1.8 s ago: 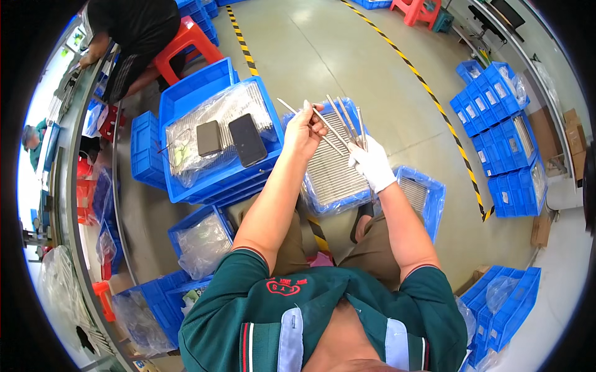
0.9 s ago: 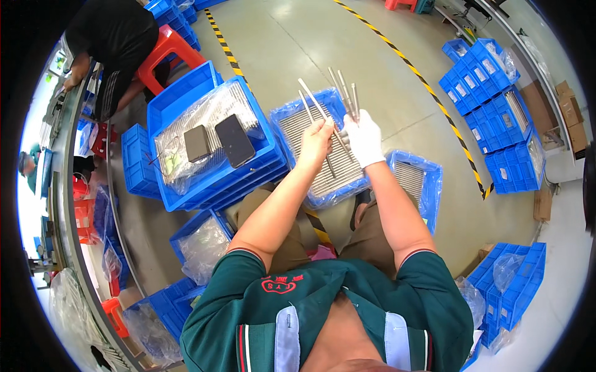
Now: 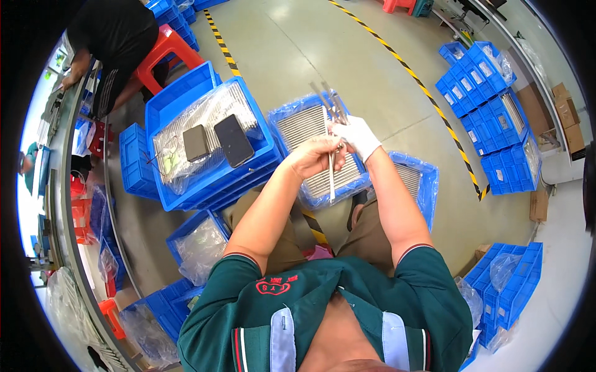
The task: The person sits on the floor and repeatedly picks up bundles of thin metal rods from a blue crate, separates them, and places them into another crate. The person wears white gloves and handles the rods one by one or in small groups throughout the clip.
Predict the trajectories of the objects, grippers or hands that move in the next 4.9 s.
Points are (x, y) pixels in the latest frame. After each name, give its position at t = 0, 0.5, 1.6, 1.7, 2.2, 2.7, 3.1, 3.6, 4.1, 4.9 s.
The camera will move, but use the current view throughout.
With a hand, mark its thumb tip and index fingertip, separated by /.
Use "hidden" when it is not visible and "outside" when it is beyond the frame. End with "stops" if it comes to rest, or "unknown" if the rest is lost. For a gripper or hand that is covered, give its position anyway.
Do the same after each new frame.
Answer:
bundle of thin metal rods: (335, 135) (318, 128) (332, 132) (329, 128) (346, 143) (337, 148) (326, 141) (300, 127) (327, 137) (317, 137)
left hand: (335, 137)/(341, 151) (312, 117)/(318, 126) (332, 125)/(337, 132) (326, 123)/(330, 131) (348, 144)/(350, 155) (330, 130)/(336, 143) (329, 131)/(333, 140) (283, 99)/(294, 105) (325, 117)/(333, 121) (319, 120)/(327, 124)
right hand: (329, 123)/(331, 131) (341, 123)/(339, 125) (337, 128)/(335, 123) (339, 125)/(340, 122) (351, 104)/(352, 114) (341, 111)/(342, 121) (335, 119)/(333, 123) (335, 137)/(329, 133) (337, 128)/(334, 113) (330, 128)/(329, 120)

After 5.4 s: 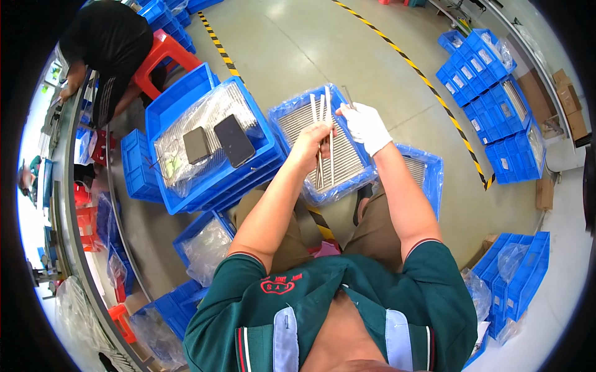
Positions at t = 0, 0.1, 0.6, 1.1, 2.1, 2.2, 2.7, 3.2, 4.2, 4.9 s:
bundle of thin metal rods: (325, 138) (333, 142) (340, 145) (327, 144) (297, 124) (302, 125) (325, 138) (339, 151) (312, 118) (348, 119)
left hand: (328, 123)/(334, 133) (336, 127)/(340, 139) (336, 132)/(342, 142) (333, 126)/(339, 136) (286, 97)/(300, 102) (294, 98)/(306, 105) (332, 121)/(340, 125) (352, 147)/(353, 157) (311, 103)/(324, 110) (376, 183)/(372, 177)
right hand: (341, 104)/(338, 112) (336, 107)/(337, 117) (367, 92)/(366, 102) (339, 110)/(341, 118) (332, 142)/(326, 138) (332, 139)/(326, 131) (335, 124)/(330, 119) (360, 88)/(358, 99) (329, 135)/(321, 150) (356, 132)/(364, 128)

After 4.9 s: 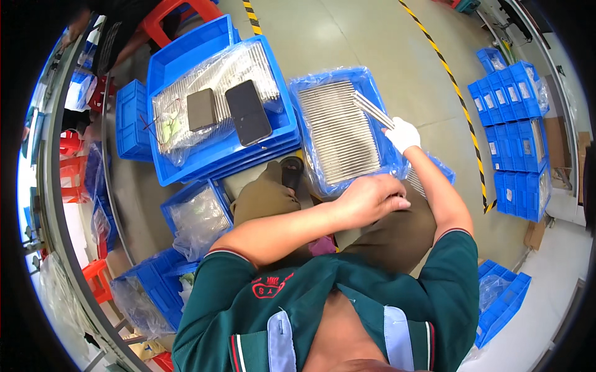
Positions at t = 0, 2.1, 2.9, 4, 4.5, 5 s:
bundle of thin metal rods: (378, 113) (327, 88) hidden hidden hidden hidden
left hand: (405, 206)/(401, 197) (368, 200)/(362, 191) (369, 145)/(371, 155) (389, 152)/(386, 161) (397, 178)/(392, 180) (397, 184)/(391, 184)
right hand: (383, 130)/(392, 127) (345, 87)/(349, 84) (478, 277)/(465, 257) outside outside (487, 359)/(477, 363)

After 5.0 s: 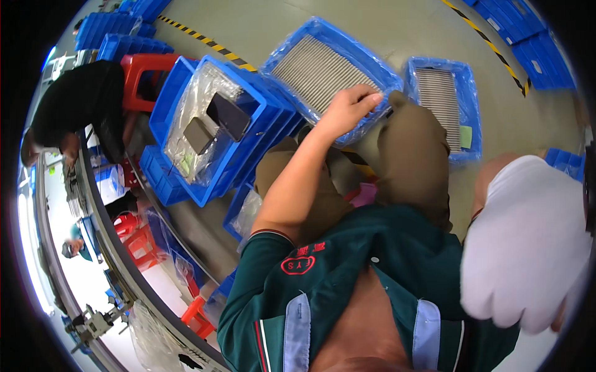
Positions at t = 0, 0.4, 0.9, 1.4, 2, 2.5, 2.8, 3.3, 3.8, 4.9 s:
bundle of thin metal rods: hidden hidden hidden hidden (436, 146) (434, 146) (434, 145) (434, 143) (443, 90) (302, 37)
left hand: (379, 97)/(378, 101) (360, 104)/(360, 106) (352, 114)/(351, 119) (351, 116)/(349, 121) (350, 118)/(348, 123) (349, 118)/(345, 122) (351, 117)/(348, 122) (350, 112)/(347, 115) (278, 47)/(292, 55) (279, 47)/(293, 45)
right hand: (547, 301)/(532, 310) (482, 95)/(481, 92) (462, 147)/(460, 144) (456, 147)/(451, 140) (447, 156)/(451, 148) (449, 155)/(451, 148) (449, 155)/(448, 152) (437, 151)/(443, 147) (449, 107)/(450, 113) (319, 56)/(320, 53)

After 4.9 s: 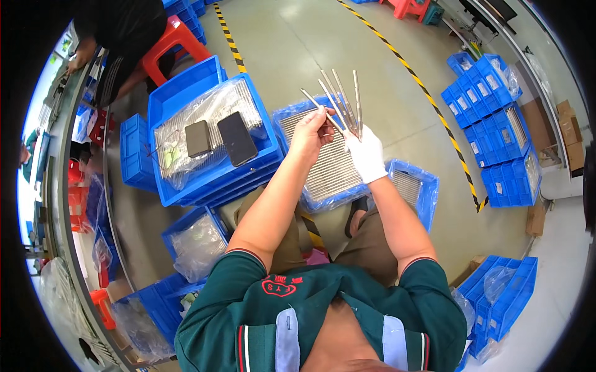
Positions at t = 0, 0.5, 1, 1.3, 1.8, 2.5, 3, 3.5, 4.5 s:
bundle of thin metal rods: (343, 112) (346, 108) (381, 109) (411, 110) (339, 109) (333, 119) (335, 116) (342, 114) (360, 128)
left hand: (323, 109)/(332, 114) (336, 119)/(342, 129) (354, 145)/(357, 158) (331, 137)/(333, 154) (339, 141)/(341, 154) (304, 100)/(316, 105) (321, 110)/(330, 118) (337, 125)/(343, 136) (340, 133)/(345, 148)
right hand: (346, 133)/(346, 131) (346, 126)/(347, 127) (367, 109)/(370, 114) (404, 102)/(401, 109) (336, 121)/(340, 124) (343, 140)/(343, 139) (343, 134)/(345, 132) (341, 129)/(345, 130) (358, 114)/(356, 119)

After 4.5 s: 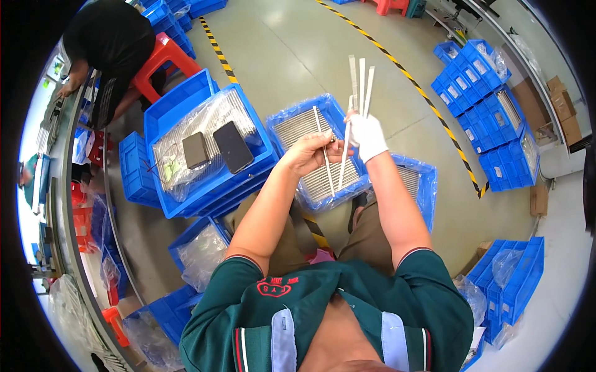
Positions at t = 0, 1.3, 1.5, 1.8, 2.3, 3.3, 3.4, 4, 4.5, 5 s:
bundle of thin metal rods: (350, 126) (316, 126) (322, 124) (325, 128) (323, 130) (321, 127) (323, 123) (338, 133) (338, 139) (322, 133)
left hand: (330, 132)/(336, 146) (290, 103)/(303, 108) (320, 114)/(328, 119) (322, 121)/(329, 126) (317, 120)/(327, 125) (314, 118)/(323, 121) (318, 120)/(327, 124) (340, 139)/(341, 149) (328, 131)/(336, 144) (321, 128)/(326, 136)
right hand: (348, 112)/(346, 117) (337, 139)/(336, 141) (335, 133)/(333, 131) (333, 134)/(332, 135) (330, 133)/(327, 136) (324, 135)/(327, 133) (326, 133)/(330, 131) (340, 112)/(339, 122) (354, 113)/(352, 120) (335, 118)/(335, 126)

